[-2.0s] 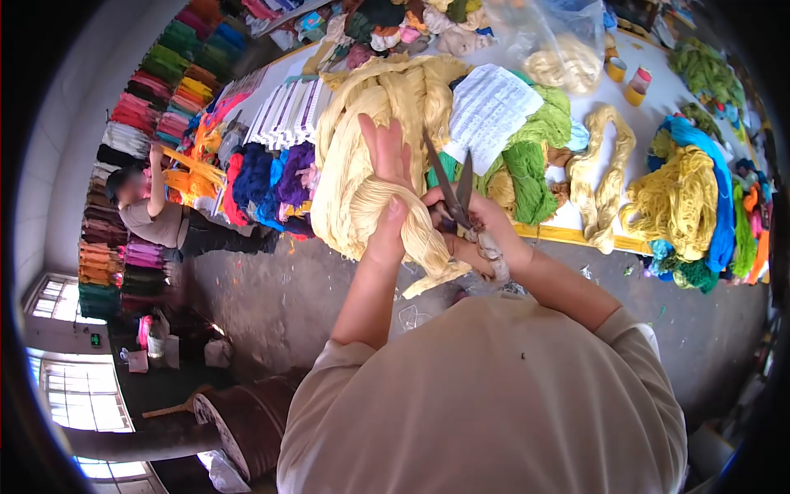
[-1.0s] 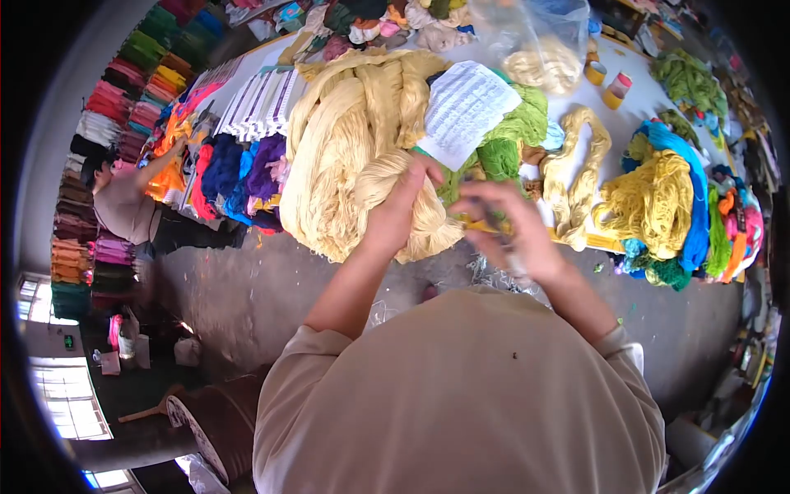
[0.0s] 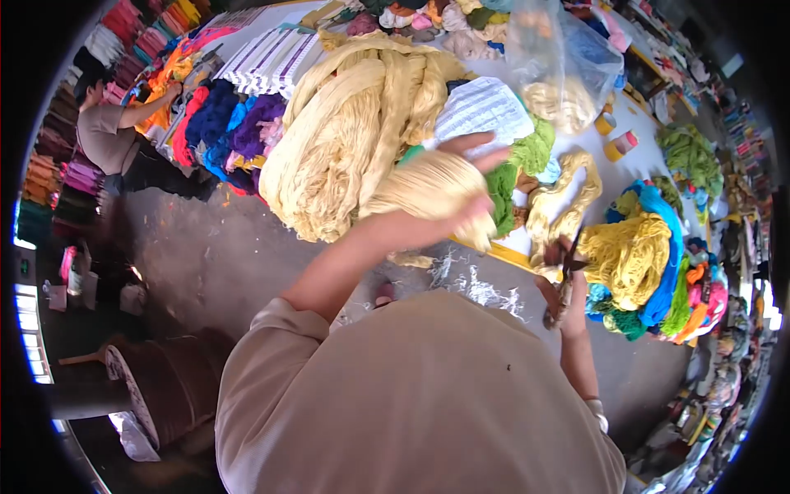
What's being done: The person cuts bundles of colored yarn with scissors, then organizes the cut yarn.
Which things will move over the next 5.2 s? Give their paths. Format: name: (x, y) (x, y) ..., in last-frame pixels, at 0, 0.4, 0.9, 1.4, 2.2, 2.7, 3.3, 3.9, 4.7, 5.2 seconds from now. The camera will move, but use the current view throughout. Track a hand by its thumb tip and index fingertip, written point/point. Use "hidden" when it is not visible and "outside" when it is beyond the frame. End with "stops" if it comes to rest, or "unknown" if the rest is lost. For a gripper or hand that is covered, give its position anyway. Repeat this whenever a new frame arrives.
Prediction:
large scissors with cloth-wrapped handle: (568, 267) (585, 237) (509, 225) (449, 254) (480, 249) (529, 242) (509, 263) (434, 256) (467, 249) (497, 279)
pale yellow yarn skein: (432, 191) (453, 196) (394, 183) (407, 182) (405, 203) (466, 205) (371, 185) (347, 185) (371, 189) (354, 176)
left hand: (482, 198)/(501, 162) (457, 213)/(459, 148) (326, 130)/(383, 100) (349, 132)/(396, 116) (356, 138)/(412, 128) (524, 257)/(536, 169) (261, 137)/(309, 87) (286, 126)/(315, 80) (313, 127)/(349, 88) (295, 119)/(334, 91)
right hand: (535, 284)/(560, 241) (548, 248)/(560, 176) (482, 244)/(486, 209) (445, 285)/(432, 262) (481, 266)/(475, 238) (481, 277)/(535, 190) (490, 285)/(494, 232) (426, 289)/(415, 260) (438, 277)/(434, 239) (489, 281)/(483, 263)

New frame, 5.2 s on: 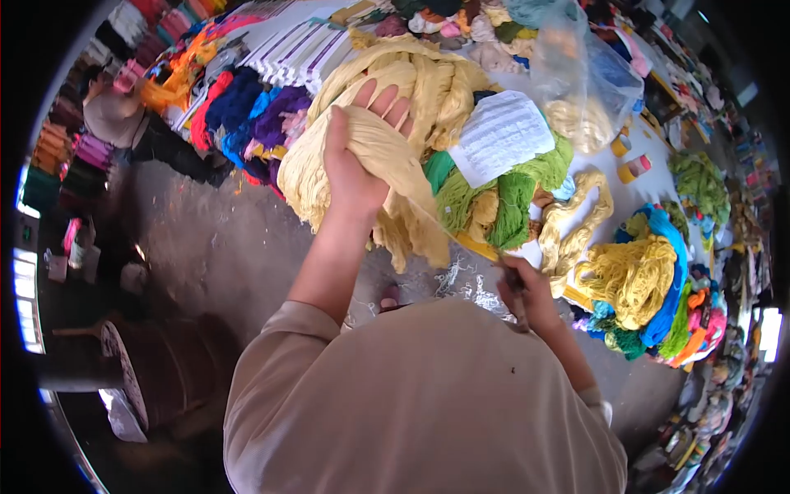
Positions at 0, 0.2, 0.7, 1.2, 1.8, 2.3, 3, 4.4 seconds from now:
large scissors with cloth-wrapped handle: (515, 287) (531, 316) (458, 247) (425, 263) (454, 226) (464, 197) (569, 282) (554, 166)
pale yellow yarn skein: (395, 173) (395, 172) (448, 210) (461, 213) (461, 227) (447, 278) (387, 262) (397, 48)
left hand: (343, 110)/(382, 88) (433, 151)/(430, 124) (484, 222)/(498, 194) (468, 200)/(500, 192) (489, 259)/(501, 224) (470, 320)/(506, 308) (370, 201)/(409, 226) (392, 90)/(393, 98)
right hand: (507, 288)/(503, 270) (538, 314)/(537, 309) (484, 284)/(479, 258) (461, 288)/(469, 283) (465, 248)/(464, 211) (474, 201)/(461, 187) (563, 269)/(568, 278) outside

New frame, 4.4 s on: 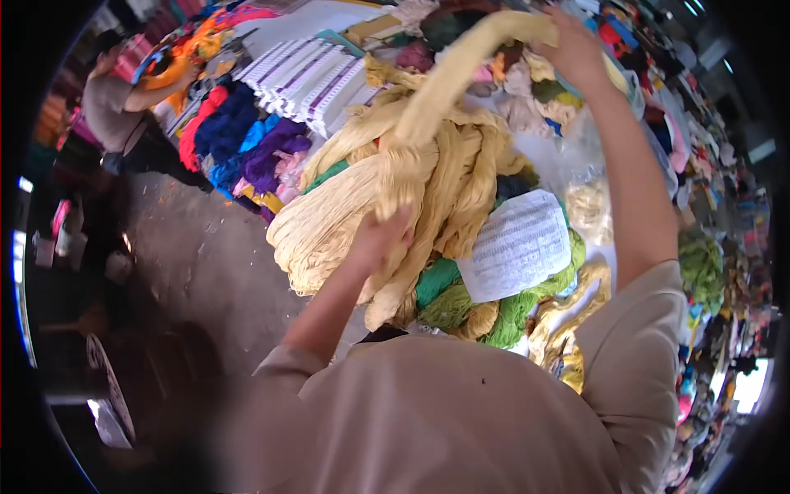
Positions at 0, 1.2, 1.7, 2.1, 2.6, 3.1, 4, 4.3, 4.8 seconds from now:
large scissors with cloth-wrapped handle: (562, 361) (571, 359) (584, 415) (644, 395) (562, 475) outside outside (483, 493) (515, 434)
pale yellow yarn skein: (420, 123) (420, 234) stops
pale yellow yarn skein: (568, 321) (568, 321) (587, 330) (615, 375) (498, 441) (402, 444) (413, 417) (373, 401) (362, 394)
left hand: (405, 214)/(405, 217) (581, 340)/(585, 325) (602, 333)/(603, 333) (625, 399)/(649, 377) (531, 467)/(554, 404) (379, 481)/(434, 434) (385, 445)/(454, 414) (314, 418)/(375, 372) (361, 421)/(383, 364)
right hand: (538, 51)/(544, 21) (554, 368)/(567, 366) (574, 413)/(585, 405) (622, 400)/(625, 380) (549, 481)/(536, 441) (434, 482)/(434, 469) (433, 468)/(428, 473) (462, 470)/(469, 465) (508, 425)/(514, 412)

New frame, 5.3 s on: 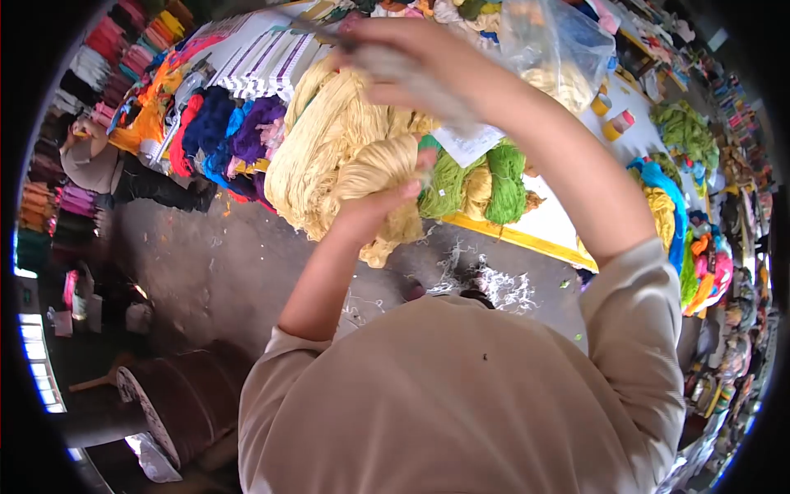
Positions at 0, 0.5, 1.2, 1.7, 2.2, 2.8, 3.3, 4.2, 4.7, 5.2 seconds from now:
large scissors with cloth-wrapped handle: (358, 52) (390, 252) (402, 242) (413, 230) (404, 240) (408, 236) (418, 237) (513, 219) (405, 253) (419, 234)
pale yellow yarn skein: (383, 185) (314, 189) (374, 211) (367, 208) (358, 208) (363, 217) (360, 229) (357, 235) (326, 232) (351, 243)
left hand: (413, 176)/(415, 143) (282, 141)/(287, 129) (340, 198)/(359, 198) (361, 199)/(379, 209) (344, 184)/(361, 203) (369, 199)/(379, 216) (382, 211)/(390, 236) (250, 260)/(266, 168) (258, 203)/(314, 156) (290, 201)/(340, 169)
right hand: (362, 63)/(343, 59) (395, 222)/(377, 256) (402, 251)/(393, 267) (413, 238)/(406, 258) (409, 240)/(398, 270) (415, 234)/(399, 265) (429, 240)/(416, 268) (485, 275)/(475, 198) (414, 259)/(395, 265) (407, 258)/(391, 237)

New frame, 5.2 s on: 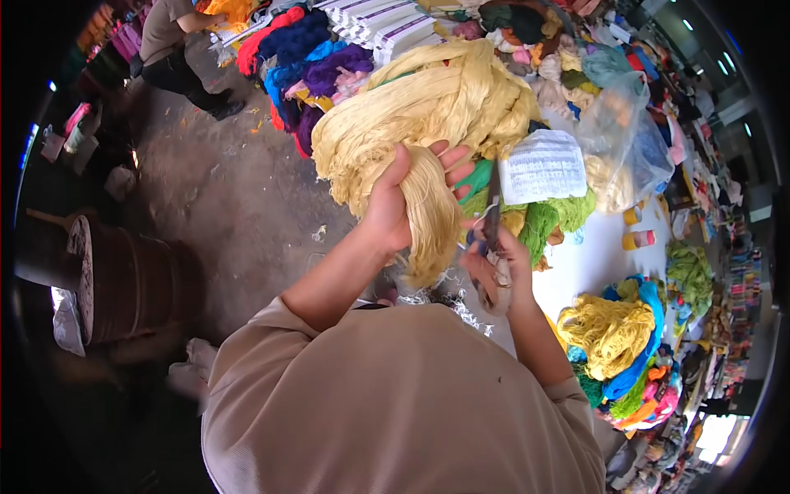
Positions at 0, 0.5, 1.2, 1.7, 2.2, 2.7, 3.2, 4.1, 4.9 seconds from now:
large scissors with cloth-wrapped handle: (490, 235) (492, 233) (543, 284) (543, 252) (518, 265) (481, 268) (508, 279) (537, 324) (501, 260)
pale yellow yarn skein: (426, 210) (446, 206) (410, 188) (480, 208) (429, 200) (437, 195) (454, 214) (428, 180) (425, 205)
left hand: (399, 141)/(450, 144) (431, 150)/(470, 168) (381, 121)/(414, 119) (530, 271)/(549, 194) (363, 119)/(450, 111) (396, 129)/(465, 124) (428, 153)/(461, 150) (477, 188)/(482, 169) (369, 122)/(429, 123)
right hand: (469, 249)/(464, 225) (454, 238)/(466, 208) (525, 301)/(530, 275) (497, 268)/(546, 204) (490, 281)/(504, 236) (474, 286)/(462, 265) (472, 275)/(493, 239) (538, 329)/(541, 317) (489, 263)/(482, 233)

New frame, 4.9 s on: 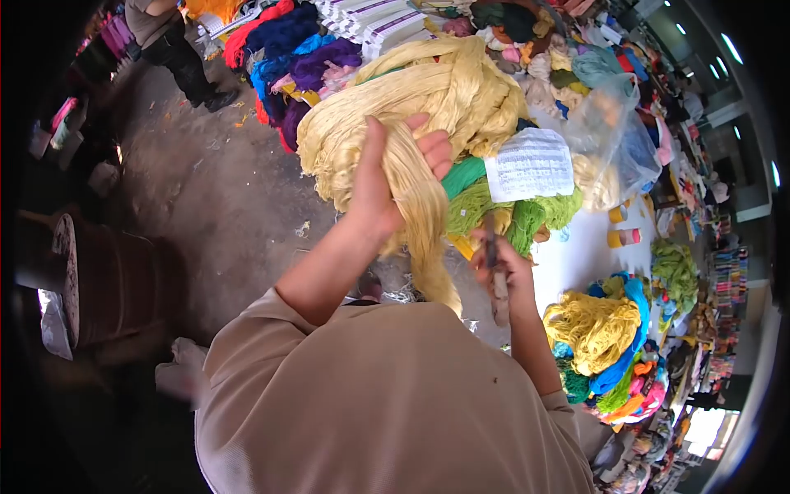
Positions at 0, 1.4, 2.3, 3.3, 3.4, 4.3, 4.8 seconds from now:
large scissors with cloth-wrapped handle: (492, 259) (493, 246) (536, 218) (487, 266) (486, 267) (462, 231) (479, 268)
pale yellow yarn skein: (417, 204) (429, 205) (441, 205) (417, 215) (416, 215) (431, 268) (405, 213)
left hand: (362, 118)/(422, 120) (397, 144)/(436, 148) (428, 144)/(462, 155) (428, 187)/(466, 188) (445, 234)/(465, 201) (426, 302)/(439, 292) (382, 269)/(431, 281)
right hand: (480, 263)/(473, 232) (455, 260)/(466, 224) (499, 249)/(499, 207) (481, 281)/(468, 274) (483, 284)/(470, 275) (447, 229)/(446, 208) (481, 278)/(481, 264)

